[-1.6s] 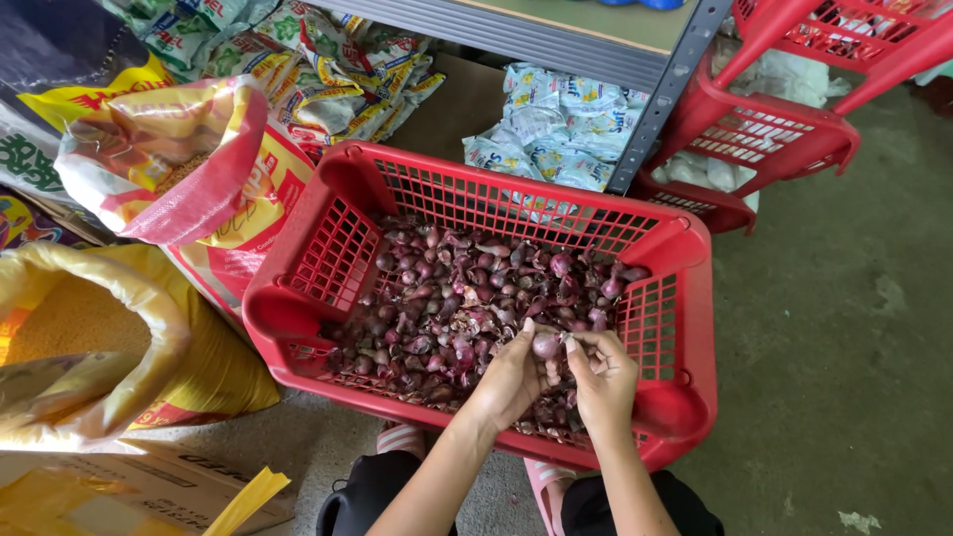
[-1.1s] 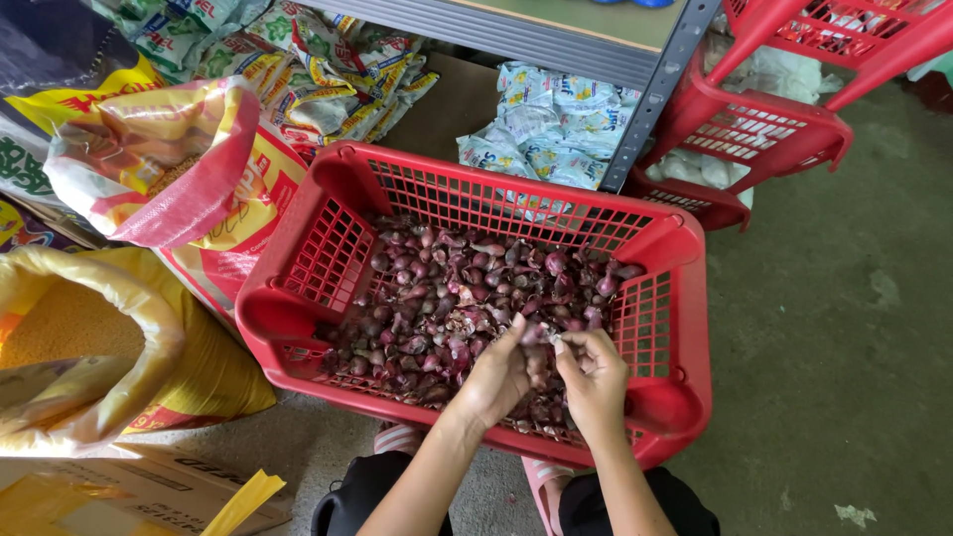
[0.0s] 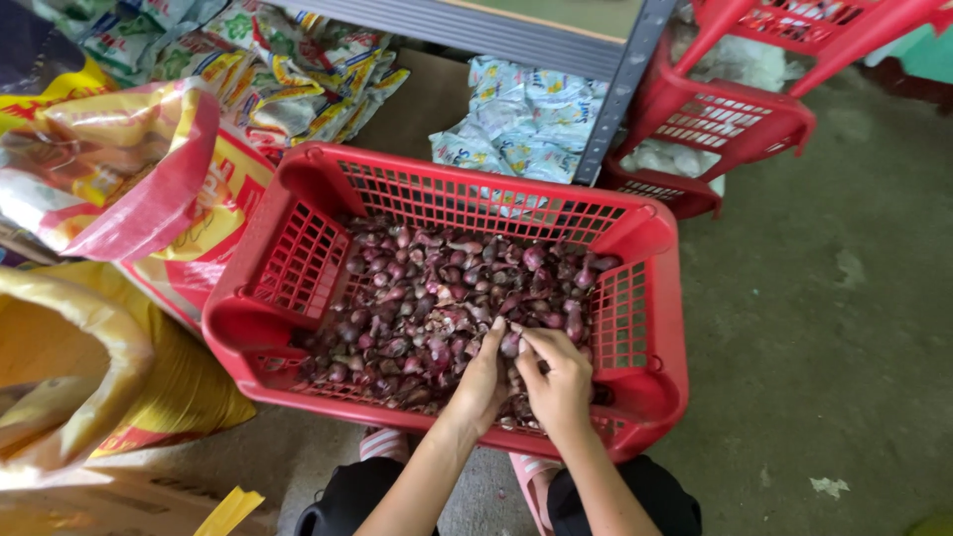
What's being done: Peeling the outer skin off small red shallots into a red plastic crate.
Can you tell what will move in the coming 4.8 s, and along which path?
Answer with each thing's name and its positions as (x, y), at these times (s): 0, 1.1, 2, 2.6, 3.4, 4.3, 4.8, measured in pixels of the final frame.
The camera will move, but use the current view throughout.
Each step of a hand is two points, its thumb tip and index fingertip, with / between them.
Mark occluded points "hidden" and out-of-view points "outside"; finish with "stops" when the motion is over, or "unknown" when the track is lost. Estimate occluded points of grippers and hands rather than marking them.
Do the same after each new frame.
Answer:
left hand: (502, 318)/(522, 343) (495, 320)/(481, 371) (522, 350)/(518, 314) (506, 359)/(515, 323) (507, 364)/(511, 321) (510, 360)/(508, 330) (517, 362)/(513, 330)

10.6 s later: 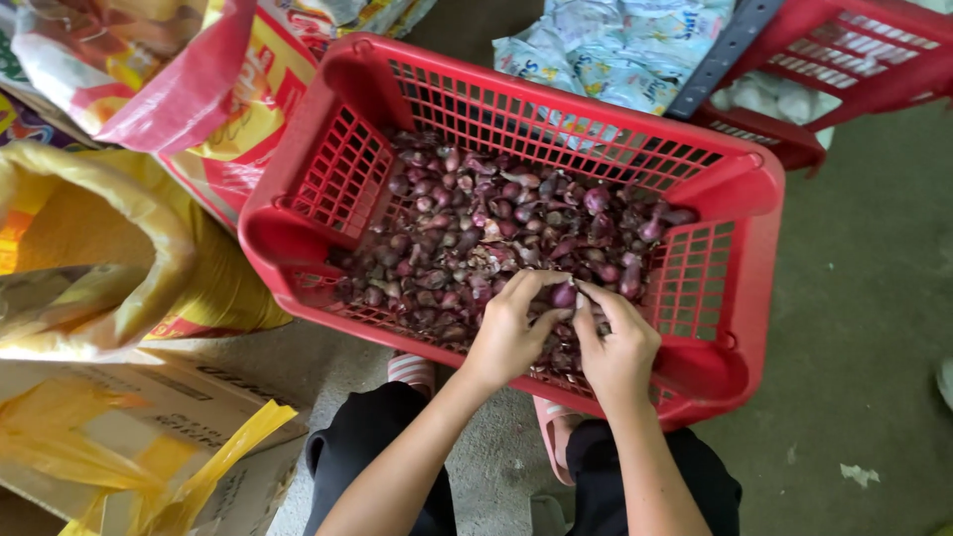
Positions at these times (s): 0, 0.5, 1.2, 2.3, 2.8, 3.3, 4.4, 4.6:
left hand: (568, 312)/(568, 279) (565, 309)/(571, 279) (556, 318)/(561, 278) (563, 313)/(558, 275) (561, 307)/(554, 288) (570, 311)/(541, 287) stops
right hand: (581, 296)/(577, 286) (580, 296)/(577, 287) (584, 298)/(584, 266) (600, 289)/(587, 283) (576, 297)/(570, 283) (601, 289)/(598, 278) (583, 299)/(575, 284) (575, 304)/(572, 286)

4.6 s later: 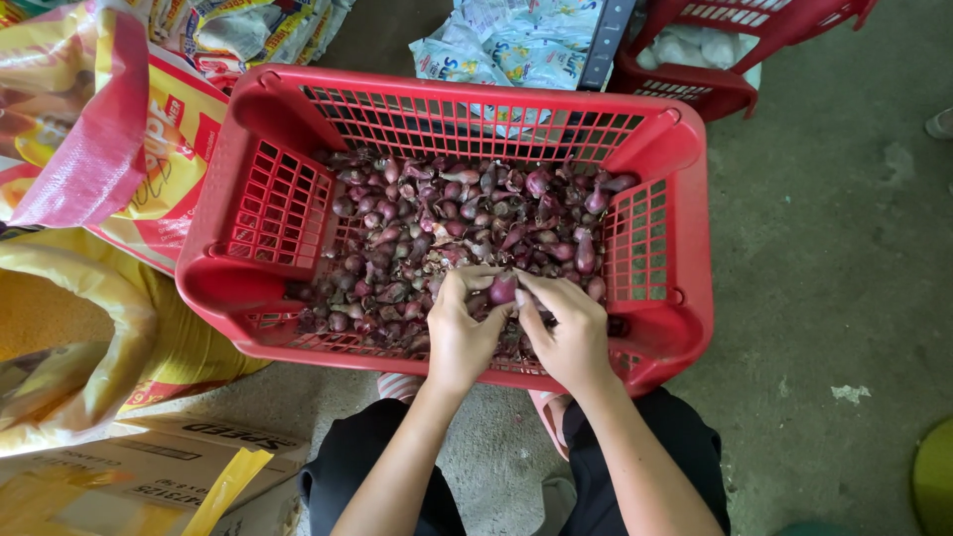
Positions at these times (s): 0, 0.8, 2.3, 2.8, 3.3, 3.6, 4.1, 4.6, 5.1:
small red shallot: (503, 289) (509, 300) (509, 281) (507, 301) outside hidden hidden hidden hidden
left hand: (515, 298)/(482, 283) (501, 300)/(510, 272) (492, 284)/(507, 260) (503, 301)/(506, 289) outside outside (338, 290)/(338, 276) (358, 307)/(336, 284) (349, 288)/(336, 286)
right hand: (519, 292)/(512, 274) (539, 278)/(532, 270) (579, 249)/(557, 245) (543, 277)/(545, 276) unknown

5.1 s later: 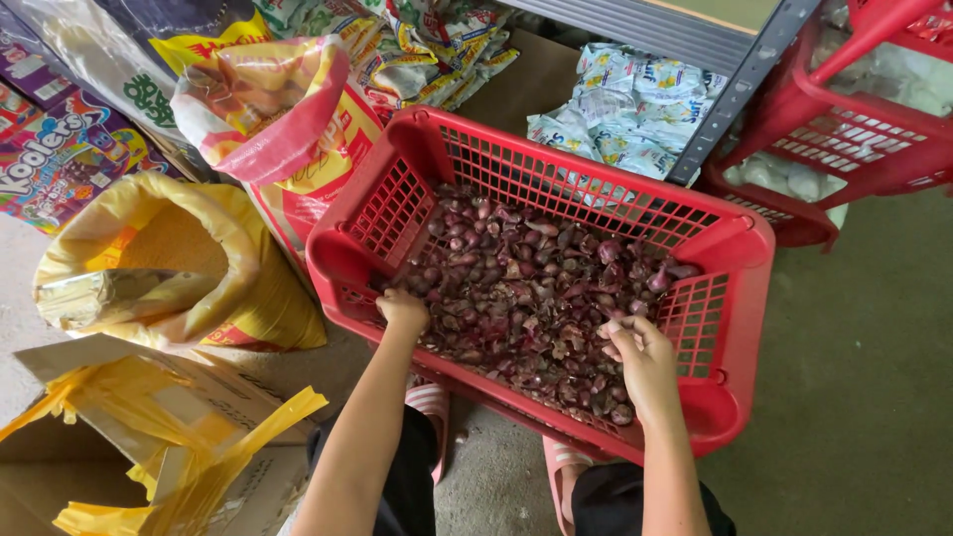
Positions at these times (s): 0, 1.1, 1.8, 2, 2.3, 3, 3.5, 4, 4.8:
small red shallot: hidden (600, 336) (590, 345) (583, 347) (591, 336) (513, 320) (590, 330) (598, 347) (597, 351)
left hand: (417, 307)/(405, 303) (615, 362)/(602, 321) (590, 362)/(596, 324) (585, 356)/(591, 327) (588, 343)/(592, 323) (527, 318)/(534, 314) (572, 341)/(582, 307) (610, 370)/(605, 327) (611, 368)/(610, 338)
right hand: (608, 326)/(601, 329) (614, 336)/(618, 319) (618, 352)/(618, 348) (614, 351)/(617, 345) (609, 339)/(612, 320) (657, 333)/(658, 334) (602, 338)/(605, 323) (607, 342)/(609, 340) (616, 348)/(617, 348)

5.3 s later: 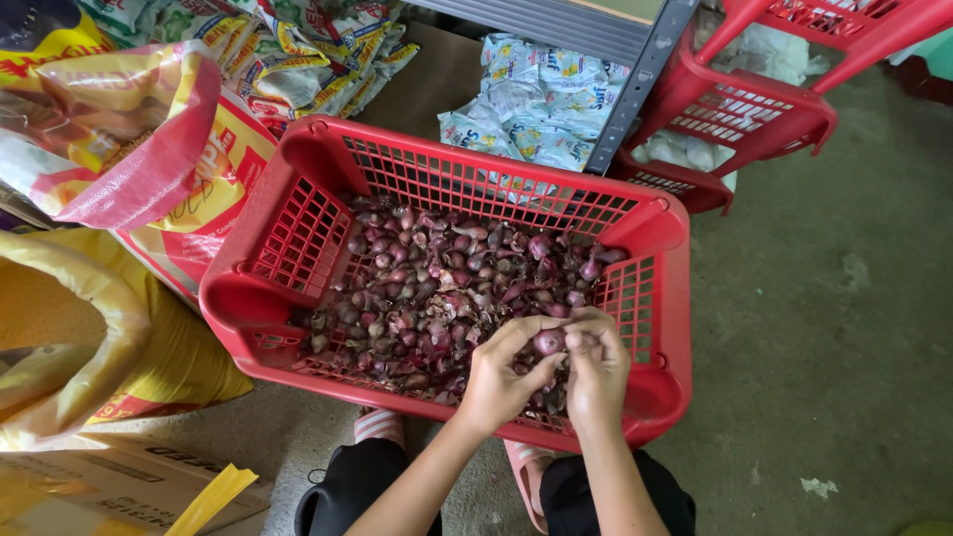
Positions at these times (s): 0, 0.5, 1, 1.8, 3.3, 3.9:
small red shallot: (549, 341) (526, 333) (524, 334) (523, 338) (536, 345) (534, 346)
left hand: (563, 355)/(555, 324) (536, 339)/(522, 323) (528, 339)/(521, 332) (538, 347)/(516, 333) (535, 347)/(531, 342) (533, 347)/(530, 340)
right hand: (564, 326)/(560, 327) (539, 341)/(538, 326) (540, 341)/(538, 327) (544, 337)/(541, 336) stops

